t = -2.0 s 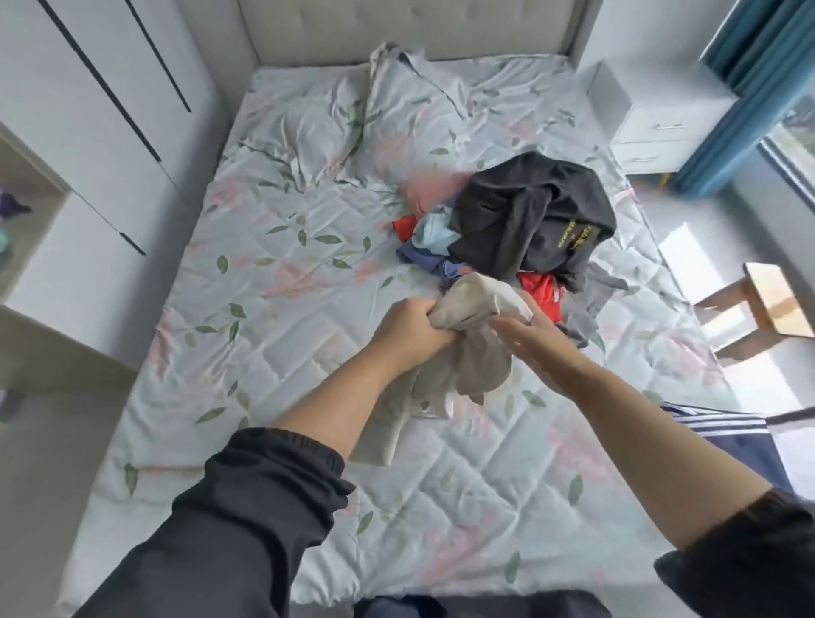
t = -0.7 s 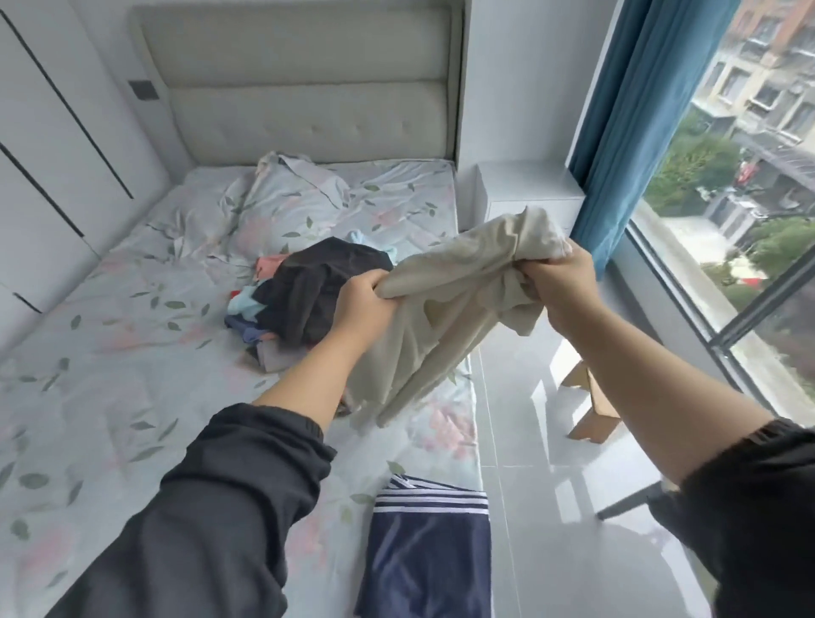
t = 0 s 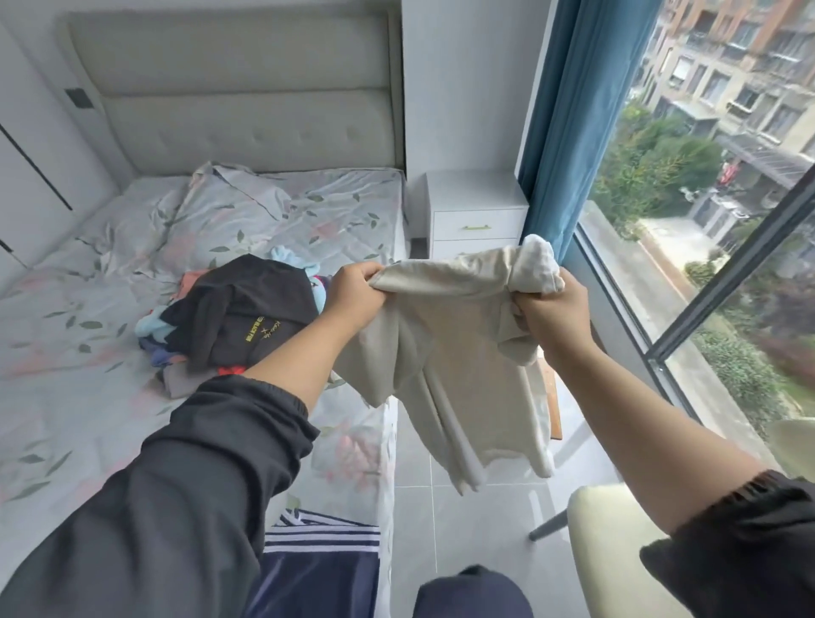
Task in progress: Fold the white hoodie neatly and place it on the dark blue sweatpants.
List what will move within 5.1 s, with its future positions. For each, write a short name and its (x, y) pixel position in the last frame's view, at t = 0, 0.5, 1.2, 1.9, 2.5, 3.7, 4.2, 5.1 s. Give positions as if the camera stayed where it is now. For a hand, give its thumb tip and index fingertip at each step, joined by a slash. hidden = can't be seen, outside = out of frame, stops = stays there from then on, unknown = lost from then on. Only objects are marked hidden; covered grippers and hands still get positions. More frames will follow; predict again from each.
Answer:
white shirt with gray lettering: (452, 350) (386, 270) (334, 245) (342, 345) (335, 424) (382, 396) (380, 395) (349, 409)
left hand: (385, 287)/(395, 282) (355, 225)/(350, 215) (289, 241)/(290, 235) (277, 381)/(258, 388) (308, 430)/(285, 438) (362, 406)/(363, 399) (339, 438)/(344, 450) (359, 409)/(339, 413)
right hand: (519, 302)/(520, 289) (419, 217)/(411, 201) (312, 202)/(315, 202) (283, 317)/(280, 323) (314, 413)/(287, 403) (358, 371)/(331, 364) (350, 346)/(357, 343) (347, 363)/(352, 363)

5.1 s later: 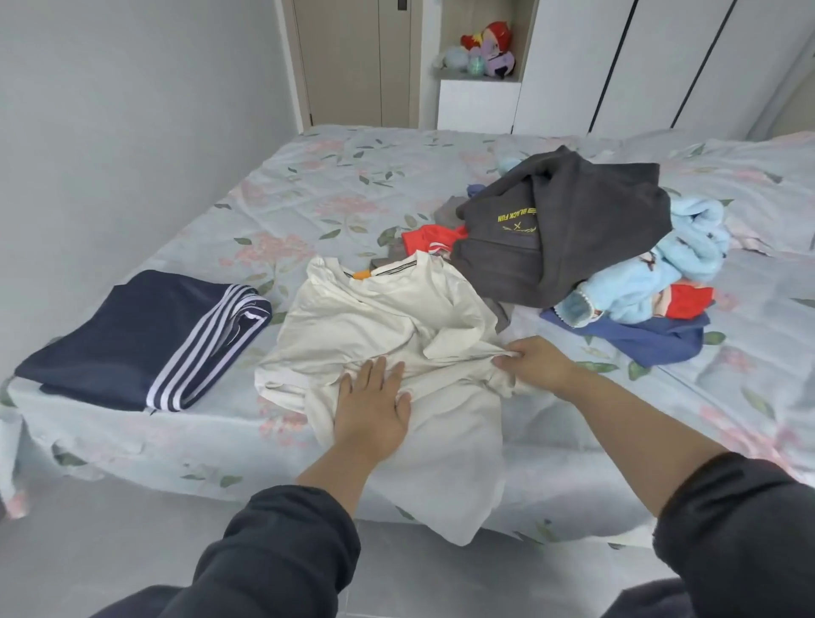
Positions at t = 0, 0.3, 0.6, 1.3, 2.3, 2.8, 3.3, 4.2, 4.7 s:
white shirt with gray lettering: (401, 370) (415, 367) (410, 371) (400, 376) (394, 370) (378, 375) (395, 376) (390, 398) (370, 410)
left hand: (403, 388)/(397, 357) (402, 389)/(398, 361) (400, 394)/(401, 371) (269, 368)/(256, 360) (233, 304)/(243, 306) (286, 411)/(292, 428) (326, 386)/(331, 382) (245, 407)/(268, 415) (175, 480)/(181, 482)
right hand: (494, 358)/(496, 370) (600, 330)/(601, 334) (478, 391)/(479, 361) (411, 414)/(434, 367) (411, 413)/(432, 366) (414, 412)/(436, 367) (473, 415)/(495, 431) (544, 390)/(558, 380) (418, 442)/(413, 407)

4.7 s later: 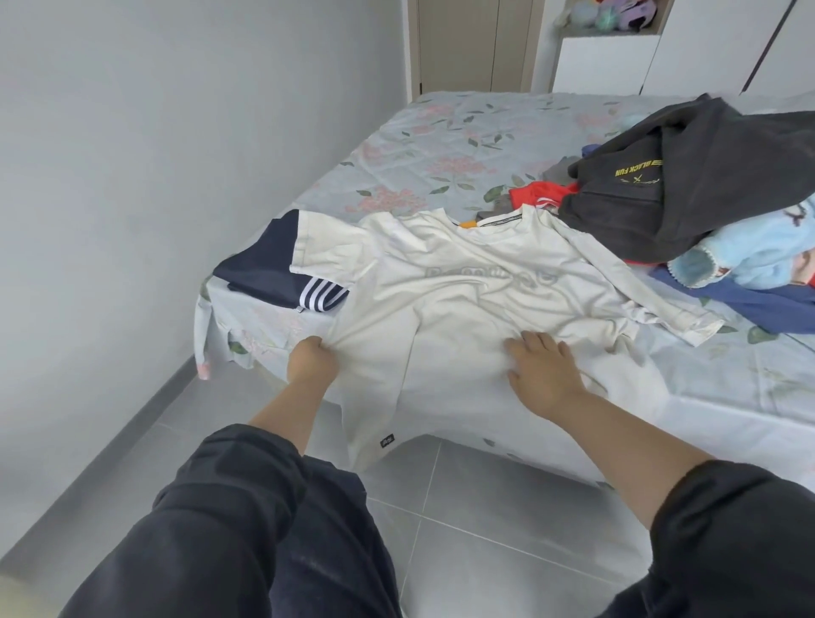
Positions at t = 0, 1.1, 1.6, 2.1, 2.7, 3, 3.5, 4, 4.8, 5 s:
white shirt with gray lettering: (471, 331) (478, 327) (485, 324) (486, 316) (484, 313) (487, 319) (481, 319) stops
left hand: (317, 360)/(323, 360) (362, 346)/(368, 344) (532, 330)/(523, 307) (541, 337)/(540, 305) (541, 337)/(538, 306) (543, 332)/(535, 303) (540, 340)/(536, 304) (541, 340)/(538, 305) (492, 325)/(489, 294) (492, 324)/(490, 293)
right hand: (511, 365)/(509, 337) (516, 391)/(534, 394) (661, 336)/(672, 315) (700, 271)/(705, 270) (633, 366)/(632, 365) (654, 404)/(664, 414) (709, 329)/(710, 338) (746, 253)/(739, 272) (626, 335)/(616, 311) (664, 325)/(649, 314)

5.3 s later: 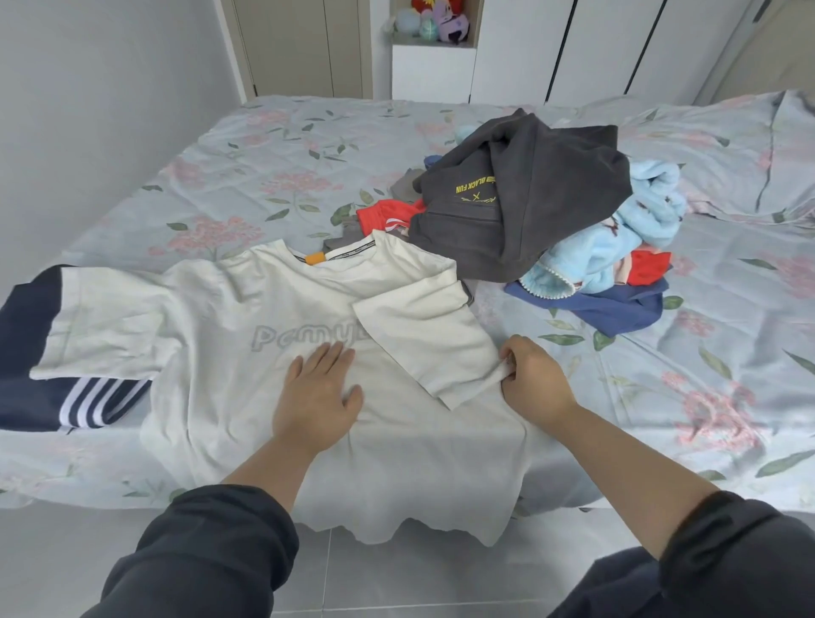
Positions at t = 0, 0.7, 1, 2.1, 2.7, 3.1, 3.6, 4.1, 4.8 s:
left hand: (353, 384)/(348, 347) (434, 272)/(425, 274) (388, 267)/(382, 291) (380, 330)/(379, 304) (391, 337)/(387, 303) (396, 353)/(388, 319) (398, 355)/(375, 318) (398, 356)/(375, 318) (355, 367)/(346, 334)
right hand: (520, 376)/(506, 364) (519, 376)/(514, 367) (519, 378)/(513, 369) (456, 379)/(443, 370) (511, 372)/(495, 354) (535, 379)/(527, 375) (455, 353)/(443, 326) (419, 299)/(416, 281) (430, 352)/(429, 321)

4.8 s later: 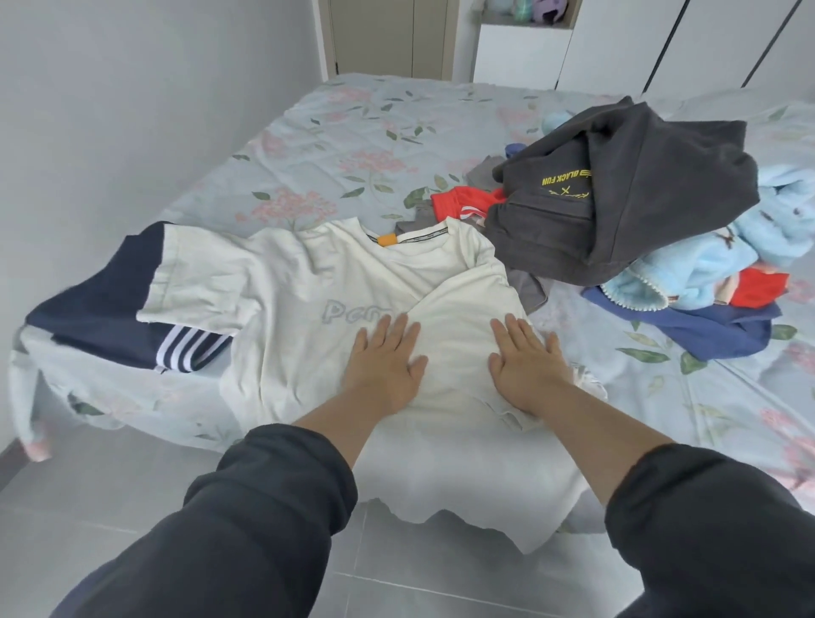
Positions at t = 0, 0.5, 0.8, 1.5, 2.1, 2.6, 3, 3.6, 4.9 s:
white shirt with gray lettering: (401, 372) (389, 381) (394, 379) (392, 378) (405, 379) (394, 374) (392, 373) (388, 373) (429, 360)
left hand: (419, 352)/(413, 318) (343, 384)/(346, 354) (233, 350)/(227, 309) (175, 274)/(164, 245) (312, 366)/(299, 325) (303, 367)/(300, 343) (300, 365)/(301, 342) (302, 368)/(302, 345) (333, 253)/(331, 228)
right hand: (496, 349)/(498, 317) (380, 363)/(395, 328) (380, 365)/(397, 328) (379, 364)/(395, 330) (398, 341)/(406, 323) (339, 324)/(346, 308) (393, 299)/(401, 291) (363, 307)/(361, 269) (474, 256)/(478, 243)

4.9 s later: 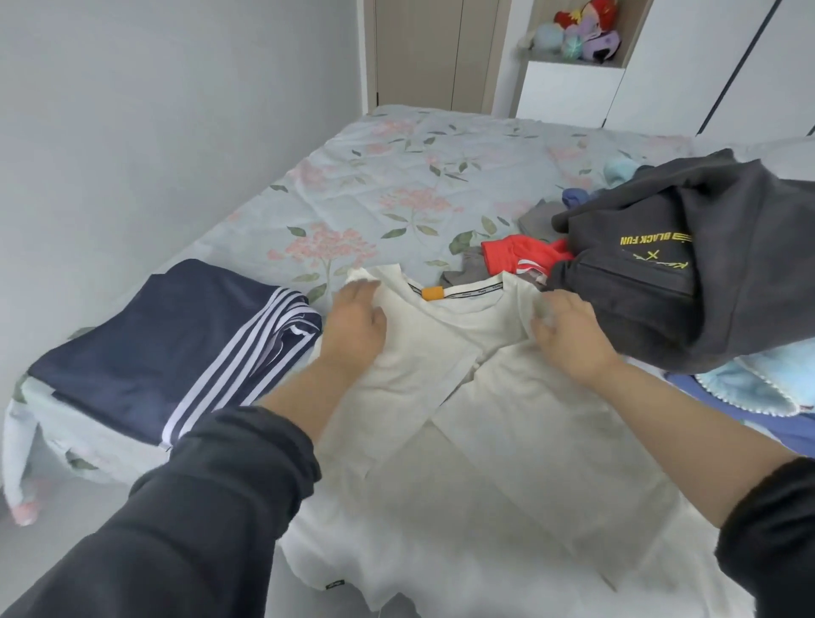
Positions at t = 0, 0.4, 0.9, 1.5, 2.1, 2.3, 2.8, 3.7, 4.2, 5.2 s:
white shirt with gray lettering: (478, 446) (463, 426) (464, 415) (478, 533) (458, 523) (464, 529) (465, 500) (460, 496) (457, 499) (485, 483)
left hand: (372, 309)/(371, 279) (371, 274)/(355, 278) (338, 261)/(351, 248) (281, 396)/(308, 403) (287, 433)/(277, 401) (282, 447)/(283, 432) (424, 433)/(418, 380) (426, 436)/(422, 380) (420, 423)/(415, 376) (358, 344)/(364, 325)
right hand: (537, 323)/(539, 306) (525, 294)/(533, 287) (573, 248)/(565, 256) (662, 403)/(643, 395) (612, 473)/(622, 486) (636, 508)/(639, 530) (612, 385)/(613, 418) (495, 457)/(485, 407) (498, 424)/(508, 384) (574, 402)/(581, 375)

